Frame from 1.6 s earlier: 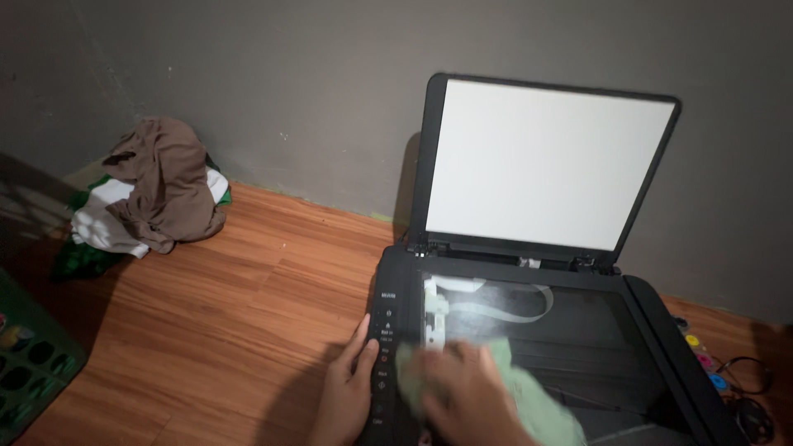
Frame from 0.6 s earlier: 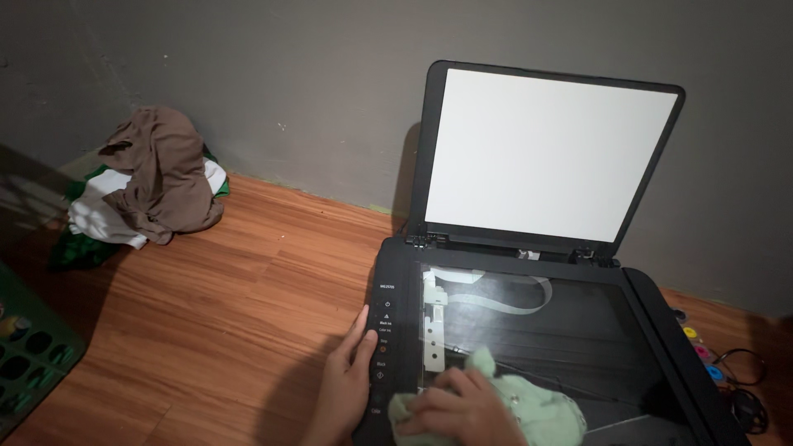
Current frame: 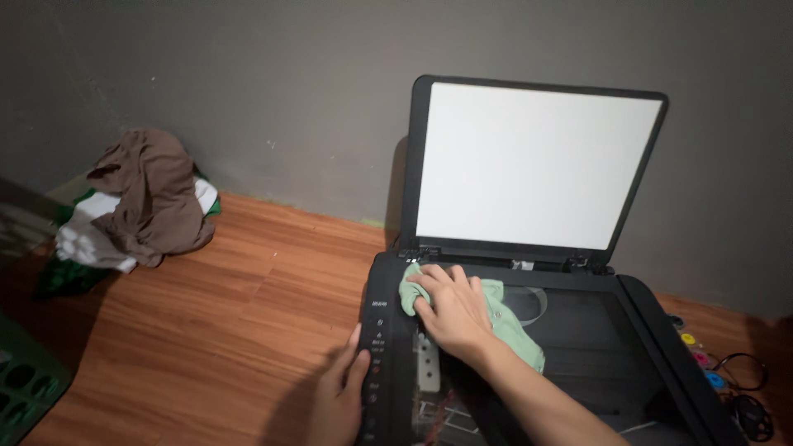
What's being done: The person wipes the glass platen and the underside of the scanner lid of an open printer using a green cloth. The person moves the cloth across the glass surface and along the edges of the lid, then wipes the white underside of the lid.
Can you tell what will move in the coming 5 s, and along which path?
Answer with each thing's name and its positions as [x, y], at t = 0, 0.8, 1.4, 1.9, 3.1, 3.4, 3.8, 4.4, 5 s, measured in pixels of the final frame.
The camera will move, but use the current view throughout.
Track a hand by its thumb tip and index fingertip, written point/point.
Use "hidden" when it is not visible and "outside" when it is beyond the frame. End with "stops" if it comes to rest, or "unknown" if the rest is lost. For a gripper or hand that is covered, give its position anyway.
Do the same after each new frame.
light green cloth: [496, 316] [630, 340] [610, 345] [637, 353] [668, 332] [678, 339] [715, 330] [726, 352] [725, 369]
black printer with open scanner lid: [527, 279] [527, 279] [527, 279] [527, 279] [517, 279] [514, 280] [514, 269] [499, 276] [482, 278]
left hand: [365, 353]/[360, 326] [407, 208]/[391, 191] [387, 237]/[380, 230] [380, 257]/[386, 254] [377, 268]/[373, 270] [373, 315]/[367, 329] [373, 314]/[383, 341] [349, 325]/[358, 337] [333, 340]/[333, 318]
right hand: [418, 302]/[411, 281] [571, 289]/[580, 282] [557, 306]/[564, 288] [609, 287]/[610, 270] [633, 286]/[632, 296] [642, 295]/[646, 293] [710, 285]/[683, 294] [717, 311]/[697, 320] [731, 325]/[700, 339]

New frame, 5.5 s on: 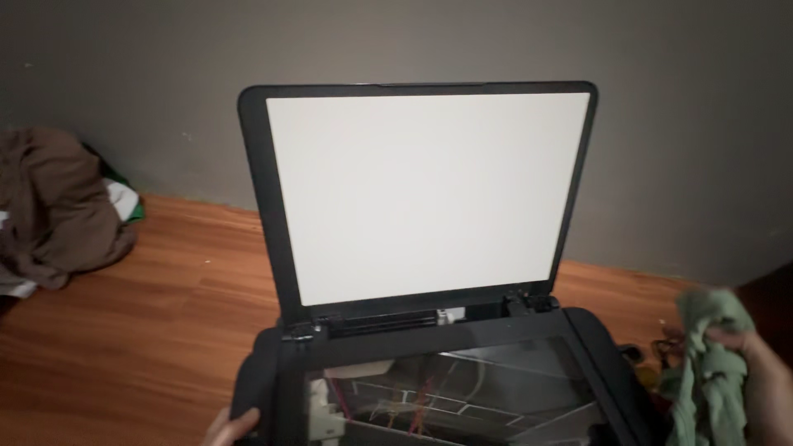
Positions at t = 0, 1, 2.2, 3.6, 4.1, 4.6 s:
light green cloth: [709, 369] [548, 386] [494, 398] [505, 372] [564, 350] [454, 368]
black printer with open scanner lid: [428, 328] [443, 341] stops
left hand: [259, 400]/[261, 391] [315, 349]/[272, 313] [326, 363]/[309, 334] [319, 372]/[311, 329] [344, 385]/[352, 380] [342, 379]/[350, 365]
right hand: [692, 325]/[685, 332] [511, 330]/[524, 321] [391, 347]/[409, 354] [511, 329]/[498, 338] [579, 315]/[551, 328] [394, 367]/[423, 346]

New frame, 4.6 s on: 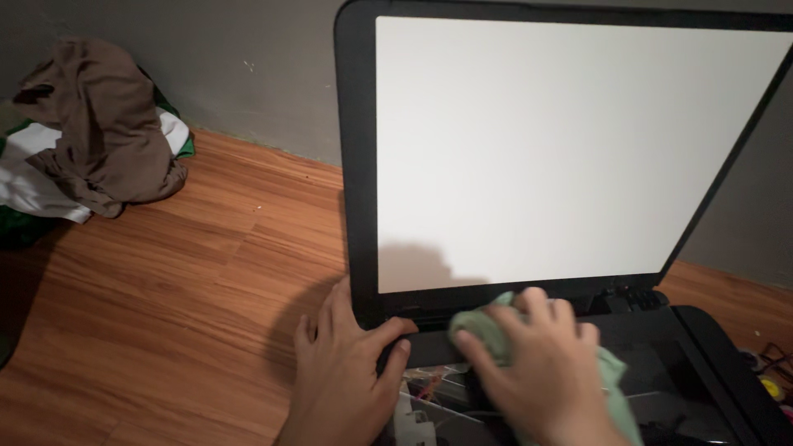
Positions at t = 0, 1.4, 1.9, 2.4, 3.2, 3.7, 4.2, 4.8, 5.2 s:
light green cloth: [527, 347] [533, 392] [461, 409] [531, 415] [538, 417] [474, 395] [624, 354] [521, 367] [555, 372]
left hand: [403, 343]/[408, 328] [372, 327]/[395, 307] [371, 328]/[393, 305] [367, 331]/[390, 307] [367, 331]/[394, 305] [372, 327]/[393, 301] [396, 338]/[411, 327] [405, 340]/[415, 325] [402, 346]/[410, 331]
right hand: [459, 337]/[488, 317] [487, 319]/[498, 324] [406, 326]/[421, 332] [472, 319]/[490, 335] [485, 312]/[500, 325] [404, 336]/[415, 321] [644, 331]/[632, 313] [480, 329]/[483, 307] [537, 336]/[538, 320]

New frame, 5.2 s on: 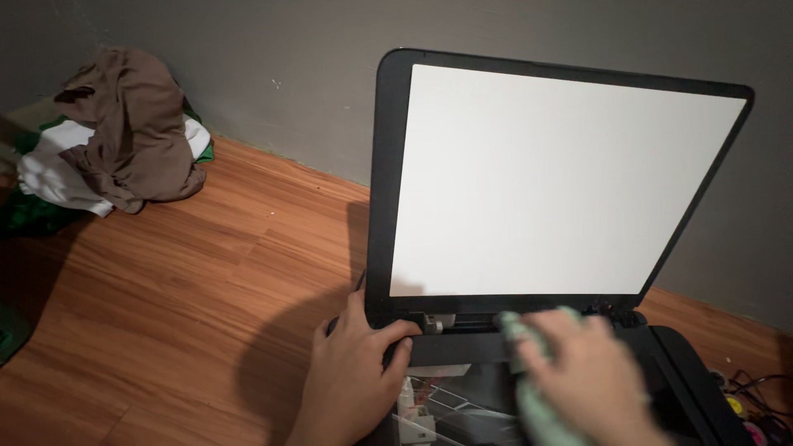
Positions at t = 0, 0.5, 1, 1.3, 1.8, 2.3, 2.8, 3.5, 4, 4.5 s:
light green cloth: [543, 378] [502, 384] [583, 370] [554, 370] [534, 369] [509, 370] [596, 365] [540, 389] [599, 390] [527, 388]
right hand: [528, 344]/[529, 329] [448, 335]/[462, 340] [578, 335]/[613, 326] [536, 328]/[571, 325] [520, 317]/[547, 328] [489, 321]/[519, 330] [588, 322]/[608, 309] [478, 321]/[493, 338] [553, 322]/[553, 332] [476, 321]/[485, 330]

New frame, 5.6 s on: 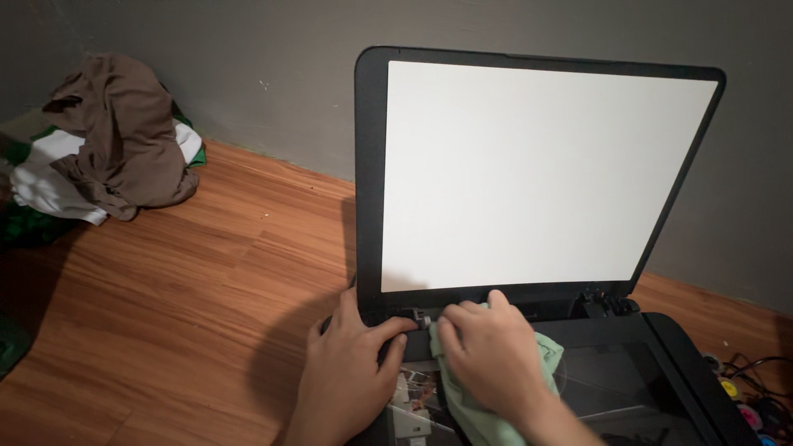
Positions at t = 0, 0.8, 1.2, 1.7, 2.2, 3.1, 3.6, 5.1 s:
light green cloth: [493, 378] [524, 385] [560, 348] [583, 357] [563, 373] [586, 378] [500, 373] [569, 373]
right hand: [441, 319]/[445, 326] [477, 321]/[492, 328] [570, 310]/[536, 307] [603, 305]/[590, 297] [516, 331]/[537, 315] [553, 319]/[553, 322] [437, 323]/[443, 328] [544, 324]/[554, 322]

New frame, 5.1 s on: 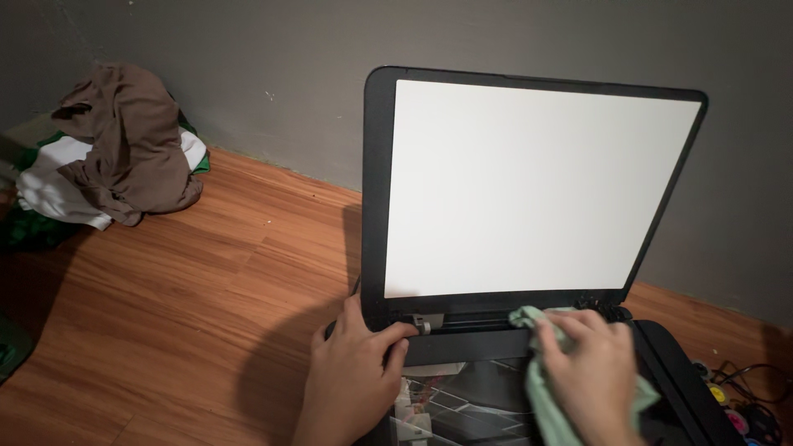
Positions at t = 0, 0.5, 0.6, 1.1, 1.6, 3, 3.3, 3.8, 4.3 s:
light green cloth: [564, 378] [531, 378] [575, 377] [509, 376] [579, 378] [567, 362] [498, 365] [529, 360] [552, 360]
right hand: [539, 330]/[549, 328] [512, 325]/[513, 324] [549, 328]/[554, 326] [455, 344]/[457, 319] [574, 336]/[572, 315] [546, 355]/[566, 337] [482, 382]/[477, 346] [513, 323]/[528, 317] [536, 327]/[543, 318]

